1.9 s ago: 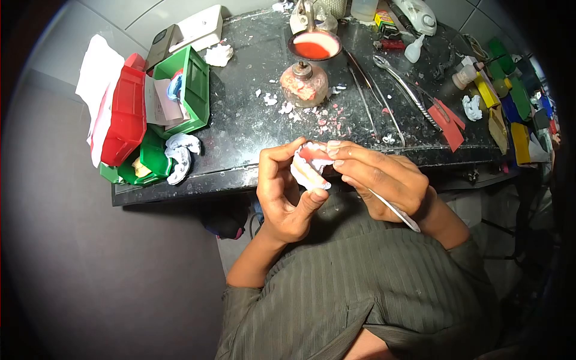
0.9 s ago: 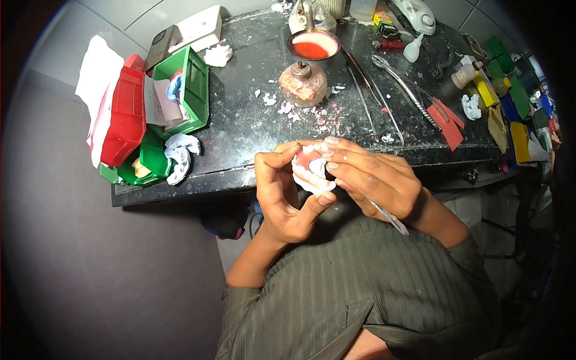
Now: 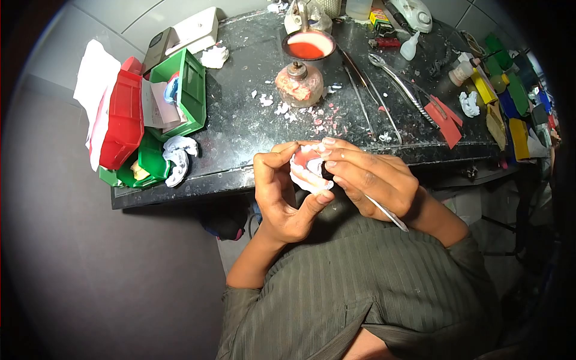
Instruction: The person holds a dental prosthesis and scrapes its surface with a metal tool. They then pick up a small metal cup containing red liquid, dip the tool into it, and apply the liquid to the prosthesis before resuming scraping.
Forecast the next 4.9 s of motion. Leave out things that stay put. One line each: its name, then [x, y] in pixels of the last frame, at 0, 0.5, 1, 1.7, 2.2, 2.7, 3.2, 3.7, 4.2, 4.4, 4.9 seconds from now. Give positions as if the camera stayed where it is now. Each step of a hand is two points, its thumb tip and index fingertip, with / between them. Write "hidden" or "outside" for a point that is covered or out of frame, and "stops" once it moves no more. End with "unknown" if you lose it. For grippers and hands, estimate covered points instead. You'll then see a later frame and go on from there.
pink wax denture on white cast: [310, 167] [307, 167] [303, 166] [297, 164] [294, 167] [293, 171] [293, 170] [294, 167] [297, 166] [299, 167] [304, 169]
metal wax carving tool: [369, 198] [372, 196] [367, 195] [387, 176] [384, 178] [381, 187] [383, 194] [379, 195] [412, 146] [387, 153] [381, 164]
right hand: [340, 175]/[338, 162] [343, 177]/[340, 163] [340, 172]/[338, 157] [354, 175]/[347, 161] [353, 183]/[345, 172] [349, 197]/[343, 185] [353, 187]/[347, 185] [347, 187]/[342, 184] [393, 139]/[380, 131] [359, 154]/[353, 145] [341, 166]/[336, 159]

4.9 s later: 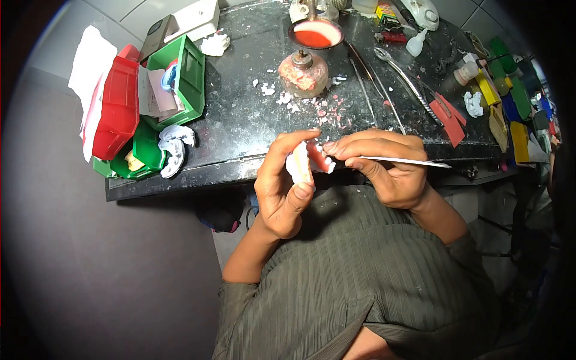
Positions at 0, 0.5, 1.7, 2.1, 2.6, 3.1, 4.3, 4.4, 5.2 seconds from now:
pink wax denture on white cast: [309, 161] [311, 161] [324, 160] [322, 161] [323, 160] [325, 163] [321, 166] [322, 166] [325, 159]
metal wax carving tool: [389, 159] [391, 158] [388, 197] [378, 194] [381, 190] [385, 192] [378, 200] [378, 200] [377, 191]
left hand: [310, 186]/[311, 130] [311, 186]/[314, 131] [354, 191]/[305, 163] [352, 184]/[307, 165] [351, 186]/[308, 165] [353, 197]/[305, 159] [343, 216]/[299, 155] [345, 210]/[299, 157] [351, 187]/[307, 158]
right hand: [348, 160]/[343, 153] [349, 161]/[343, 152] [358, 174]/[350, 156] [351, 179]/[344, 159] [353, 174]/[346, 155] [359, 166]/[347, 151] [353, 173]/[348, 161] stops

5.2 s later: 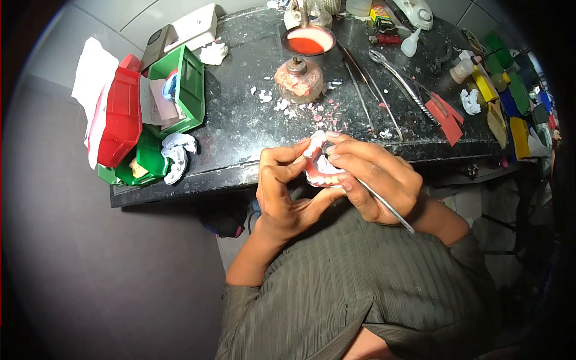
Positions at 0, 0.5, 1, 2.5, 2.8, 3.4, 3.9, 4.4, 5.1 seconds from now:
pink wax denture on white cast: [320, 163] [319, 162] [323, 163] [304, 163] [304, 164] [305, 165] [304, 161] [302, 159] [302, 154]
metal wax carving tool: [371, 192] [366, 195] [370, 191] [406, 155] [384, 175] [380, 180] [381, 177] [384, 170] [384, 170]
left hand: [347, 190]/[303, 162] [347, 185]/[303, 167] [349, 189]/[302, 166] [330, 193]/[291, 131] [327, 197]/[290, 133] [335, 196]/[292, 134] [323, 190]/[292, 129] [307, 183]/[294, 130] [280, 169]/[294, 128]
right hand: [345, 174]/[342, 155] [341, 176]/[339, 160] [349, 173]/[342, 156] [371, 144]/[363, 126] [344, 169]/[342, 153] [343, 167]/[340, 157] [346, 165]/[342, 155] [347, 165]/[343, 157] [347, 165]/[345, 160]

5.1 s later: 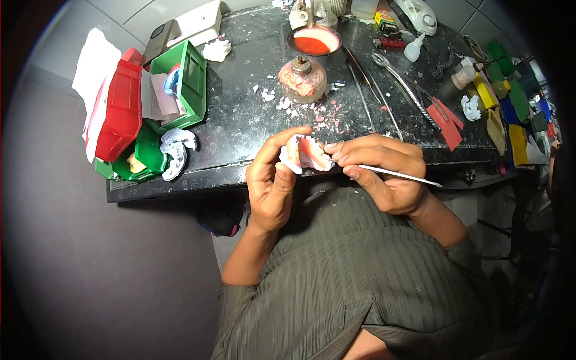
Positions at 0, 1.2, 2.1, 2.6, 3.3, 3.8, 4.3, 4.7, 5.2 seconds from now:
metal wax carving tool: [386, 172] [378, 179] [384, 174] [386, 163] [379, 151] [394, 138] [368, 155] [361, 153] [364, 152]
left hand: [284, 168]/[297, 128] [320, 191]/[291, 132] [315, 177]/[301, 128] [312, 170]/[312, 127] [311, 163]/[326, 132] [272, 130]/[308, 126] [283, 134]/[318, 132] stops
right hand: [349, 166]/[348, 161] [339, 169]/[342, 161] [346, 168]/[345, 161] [346, 168]/[346, 163] [346, 166]/[345, 164] [370, 144]/[363, 138] [340, 170]/[334, 170] [333, 169]/[327, 167] [335, 166]/[328, 166]

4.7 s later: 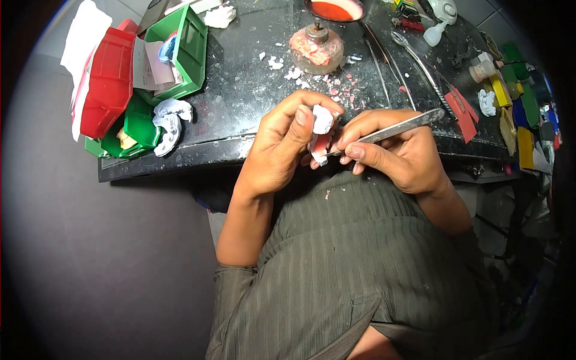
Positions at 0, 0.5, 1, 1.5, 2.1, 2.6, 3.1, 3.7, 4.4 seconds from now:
pink wax denture on white cast: [321, 134] [321, 130] [311, 115] [331, 135] [332, 137] [329, 136] [306, 117] [321, 121] [323, 123]
metal wax carving tool: [384, 134] [387, 133] [444, 92] [398, 151] [393, 141] [396, 146] [449, 99] [416, 141] [390, 154]
left hand: [303, 108]/[337, 110] [301, 104]/[334, 106] [328, 135]/[313, 80] [345, 174]/[344, 110] [347, 178]/[347, 113] [344, 179]/[343, 111] [330, 162]/[317, 94] [352, 171]/[330, 106] [354, 169]/[331, 104]
right hand: [352, 148]/[344, 146] [354, 145]/[346, 145] [444, 103]/[416, 104] [360, 158]/[353, 148] [358, 156]/[350, 151] [362, 161]/[351, 157] [451, 106]/[426, 104] [382, 126]/[375, 115] [357, 137]/[353, 127]

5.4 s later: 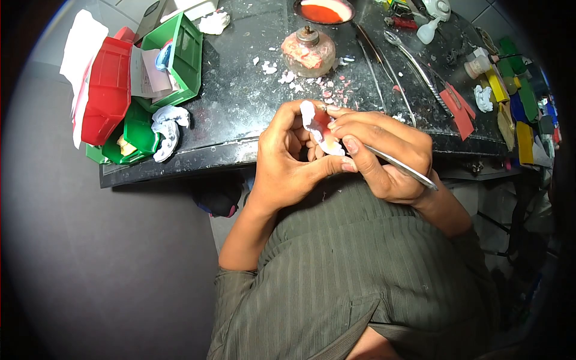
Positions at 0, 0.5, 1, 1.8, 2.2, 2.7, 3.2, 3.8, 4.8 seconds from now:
pink wax denture on white cast: [320, 127] [322, 128] [314, 136] [316, 137] [317, 137] [322, 138] stops
metal wax carving tool: [384, 156] [387, 154] [395, 175] [374, 188] [372, 183] [381, 180] [387, 176] [391, 170] [398, 158]
left hand: [350, 165]/[328, 107] [352, 161]/[325, 108] [283, 130]/[325, 115] [284, 138]/[333, 118] [285, 132]/[331, 118] [290, 130]/[330, 120] [293, 121]/[333, 126] [303, 114]/[332, 137] [292, 100]/[328, 130]
right hand: [351, 137]/[346, 130] [351, 137]/[346, 128] [364, 176]/[363, 153] [331, 169]/[330, 156] [333, 165]/[333, 155] [343, 161]/[340, 154] [345, 161]/[346, 151] [348, 159]/[351, 147] [356, 156]/[358, 140]

